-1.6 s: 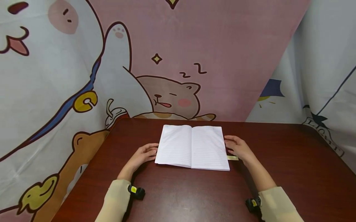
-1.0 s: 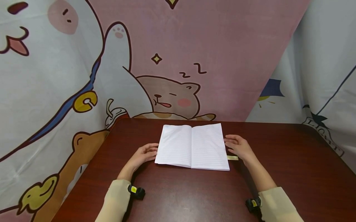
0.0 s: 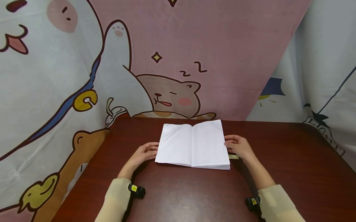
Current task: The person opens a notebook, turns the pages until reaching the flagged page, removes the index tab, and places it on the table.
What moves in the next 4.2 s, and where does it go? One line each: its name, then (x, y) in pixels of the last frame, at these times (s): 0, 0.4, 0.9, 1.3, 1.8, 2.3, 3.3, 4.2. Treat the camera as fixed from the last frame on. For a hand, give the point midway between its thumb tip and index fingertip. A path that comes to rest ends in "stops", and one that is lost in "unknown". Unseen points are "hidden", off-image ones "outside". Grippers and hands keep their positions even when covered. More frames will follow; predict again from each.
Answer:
right hand: (228, 141) (228, 140) (227, 137) (226, 137) (226, 138) (227, 136) (225, 135) (222, 132)

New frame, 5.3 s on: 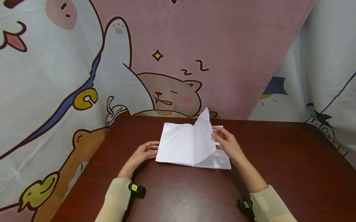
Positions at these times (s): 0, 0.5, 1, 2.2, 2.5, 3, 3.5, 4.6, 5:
right hand: (216, 131) (208, 132) (207, 134) (214, 133) (217, 133) (222, 135) (227, 135) (230, 140) (230, 139)

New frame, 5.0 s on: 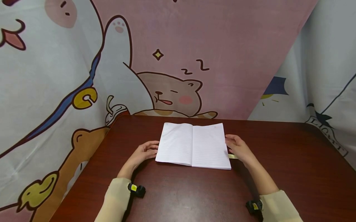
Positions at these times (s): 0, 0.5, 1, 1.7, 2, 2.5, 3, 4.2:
right hand: (230, 139) (229, 140) (228, 138) (224, 136) (221, 135) (216, 132) (210, 133) (200, 139)

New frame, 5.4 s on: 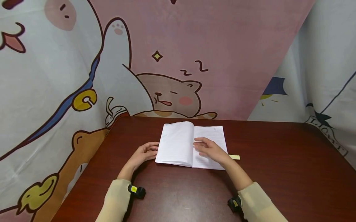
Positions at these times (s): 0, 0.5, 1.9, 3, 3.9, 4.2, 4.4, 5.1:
right hand: (199, 144) (210, 141) (224, 139) (229, 140) (228, 141) (229, 140) (229, 140) (224, 133)

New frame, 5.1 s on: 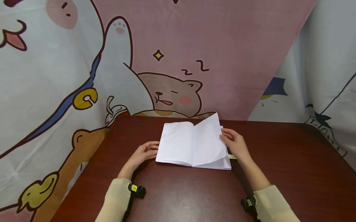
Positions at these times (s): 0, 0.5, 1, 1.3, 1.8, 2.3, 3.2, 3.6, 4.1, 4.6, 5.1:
right hand: (225, 133) (220, 129) (214, 131) (209, 133) (203, 137) (200, 140) (198, 146) (197, 148) (196, 148) (202, 145) (208, 142)

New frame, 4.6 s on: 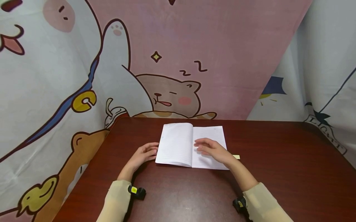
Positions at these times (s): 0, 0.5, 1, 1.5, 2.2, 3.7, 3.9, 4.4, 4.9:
right hand: (201, 146) (207, 143) (215, 140) (222, 139) (225, 138) (228, 140) (229, 140) (227, 140) (225, 137)

